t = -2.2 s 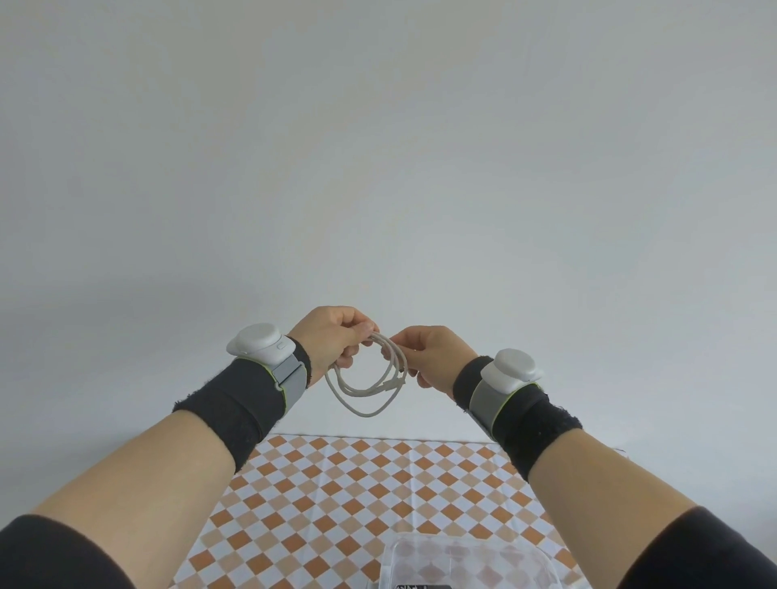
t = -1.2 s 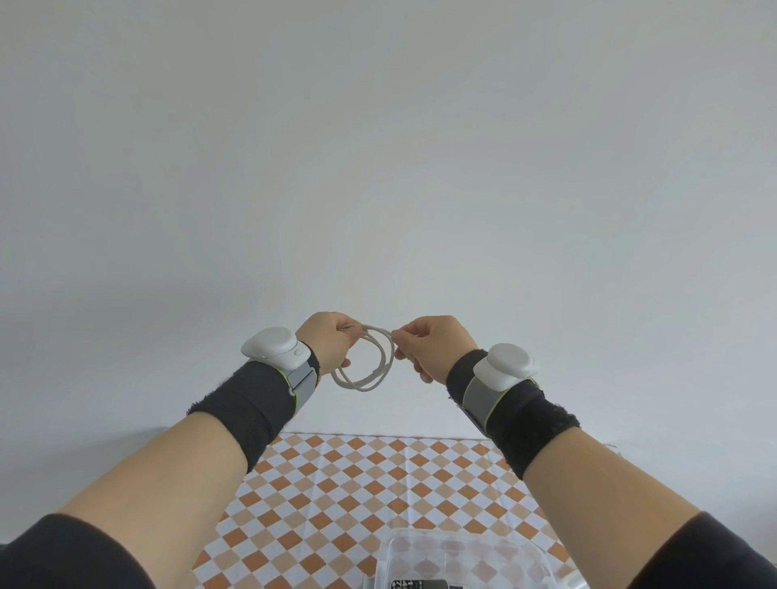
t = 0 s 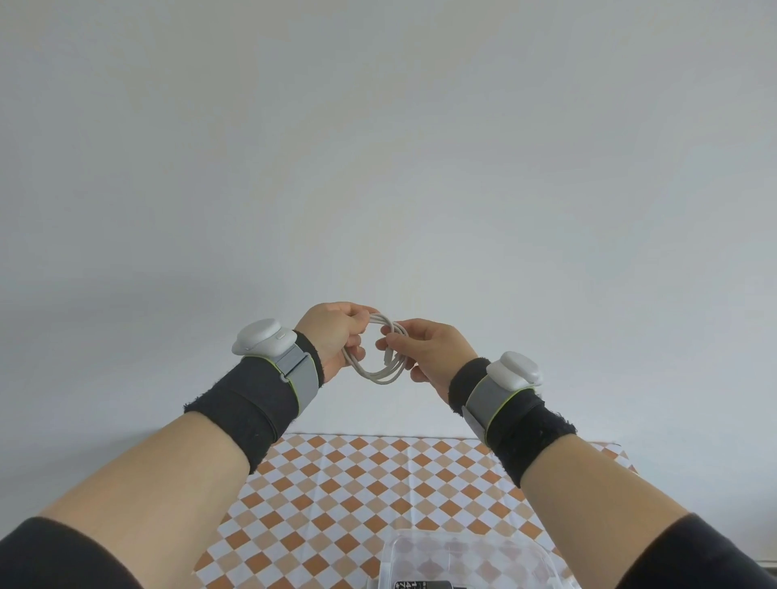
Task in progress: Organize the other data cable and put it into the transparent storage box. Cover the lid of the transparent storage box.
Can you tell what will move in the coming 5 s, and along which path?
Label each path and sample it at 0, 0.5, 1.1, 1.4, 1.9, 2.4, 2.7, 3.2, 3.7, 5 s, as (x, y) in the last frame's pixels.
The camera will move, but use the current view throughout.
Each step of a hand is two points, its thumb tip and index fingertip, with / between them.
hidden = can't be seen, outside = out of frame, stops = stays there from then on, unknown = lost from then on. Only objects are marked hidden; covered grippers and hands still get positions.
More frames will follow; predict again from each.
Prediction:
coiled white data cable: (376, 350) (363, 361) (382, 314) (385, 329) (415, 403) (431, 489) (442, 573) outside stops
left hand: (365, 321)/(377, 319) (382, 322)/(373, 331) (367, 338)/(370, 325) (366, 332)/(369, 336) (393, 387)/(398, 389) (409, 450)/(414, 463) (397, 494)/(400, 503) (367, 535)/(369, 538) (395, 527)/(397, 531) outside/(623, 557)
right hand: (386, 337)/(380, 336) (384, 340)/(374, 345) (398, 325)/(394, 331) (391, 349)/(396, 349) (407, 399)/(405, 412) (447, 466)/(449, 484) (455, 542)/(460, 547) outside outside outside

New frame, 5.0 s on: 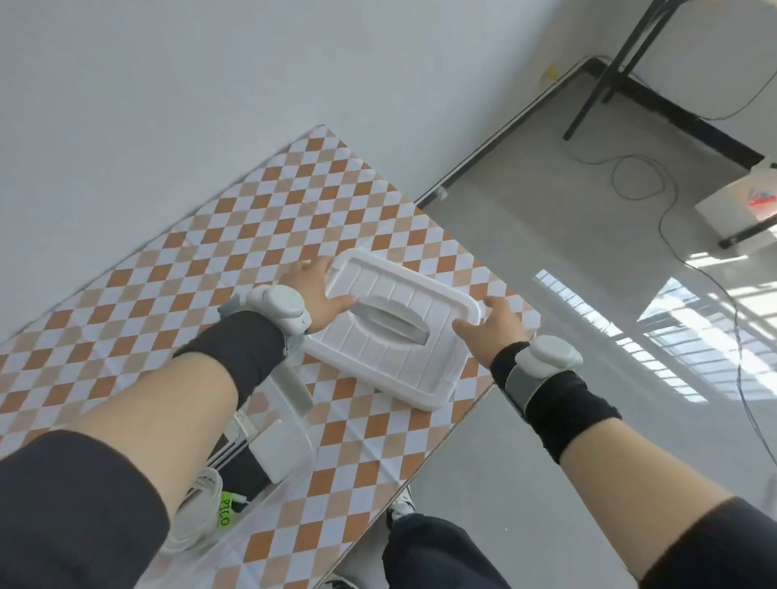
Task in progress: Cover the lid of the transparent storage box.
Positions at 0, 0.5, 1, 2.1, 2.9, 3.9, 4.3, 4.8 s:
white box lid with gray handle: (388, 324) (389, 322) (394, 294) (63, 446) (159, 487) (162, 483) (167, 478) (172, 474)
left hand: (355, 295)/(330, 257) (341, 310)/(325, 265) (334, 290)/(329, 235) outside (111, 551)/(11, 510) (81, 549)/(42, 547) (85, 548)/(14, 516) (82, 546)/(14, 532)
right hand: (455, 315)/(484, 298) (460, 341)/(478, 308) (459, 317)/(478, 270) (161, 355)/(118, 291) (212, 412)/(219, 357) (208, 415)/(239, 338) (215, 415)/(272, 324) (218, 410)/(274, 356)

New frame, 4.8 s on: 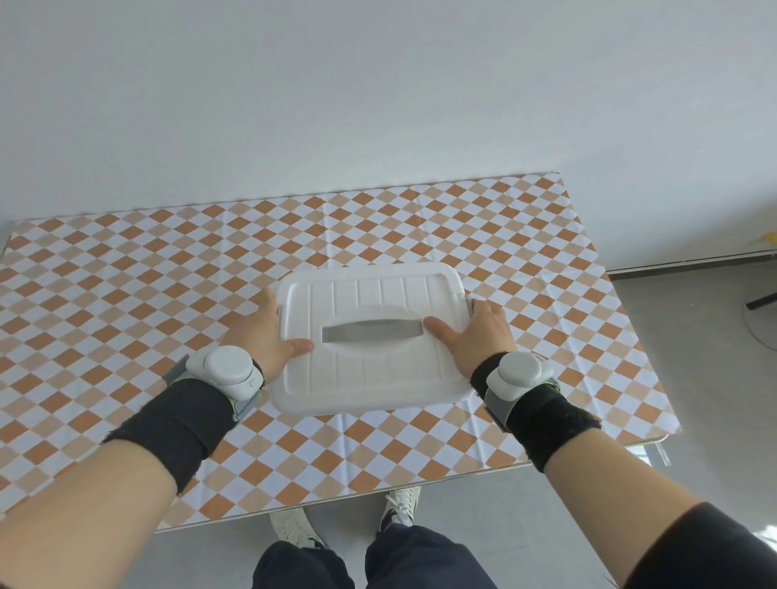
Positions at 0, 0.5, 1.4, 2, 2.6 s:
white box lid with gray handle: (371, 334) (371, 334) (326, 308) (285, 213) (290, 180)
transparent storage box: (373, 361) (372, 360) (335, 335) (296, 248) (300, 220)
left hand: (310, 337)/(281, 302) (312, 337)/(293, 307) (283, 317)/(230, 271) (245, 220)/(202, 185) (251, 186)/(226, 159)
right hand: (425, 314)/(463, 308) (427, 315)/(464, 300) (362, 298)/(408, 252) (318, 206)/(363, 173) (331, 175)/(363, 152)

